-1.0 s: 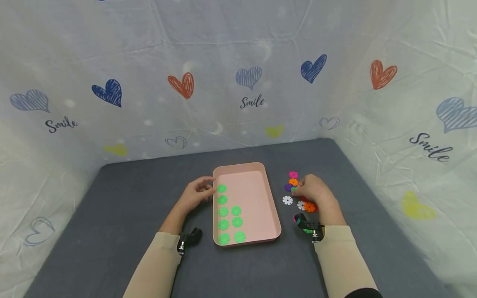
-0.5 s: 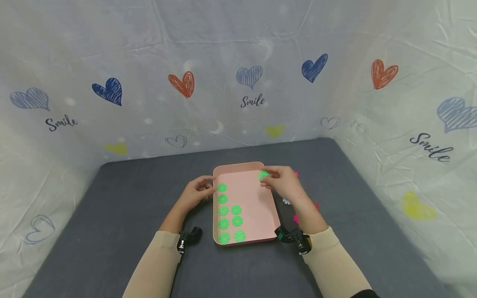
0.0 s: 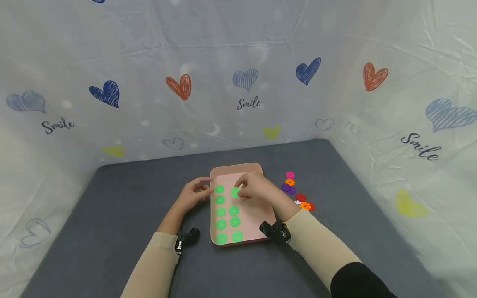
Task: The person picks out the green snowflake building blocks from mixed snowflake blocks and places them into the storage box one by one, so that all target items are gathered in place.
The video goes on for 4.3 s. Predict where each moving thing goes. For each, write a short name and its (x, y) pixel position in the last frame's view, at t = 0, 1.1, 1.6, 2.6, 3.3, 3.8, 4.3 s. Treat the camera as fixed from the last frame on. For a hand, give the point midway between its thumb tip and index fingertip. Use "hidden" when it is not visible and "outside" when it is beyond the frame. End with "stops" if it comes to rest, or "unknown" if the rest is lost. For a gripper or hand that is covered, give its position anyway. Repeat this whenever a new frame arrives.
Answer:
green snowflake block: (304, 227) (304, 227) (303, 225) (297, 198) (240, 180) (231, 190) (231, 189)
right hand: (235, 192) (278, 199) (301, 229) (294, 201) (236, 182) (230, 191) (232, 180)

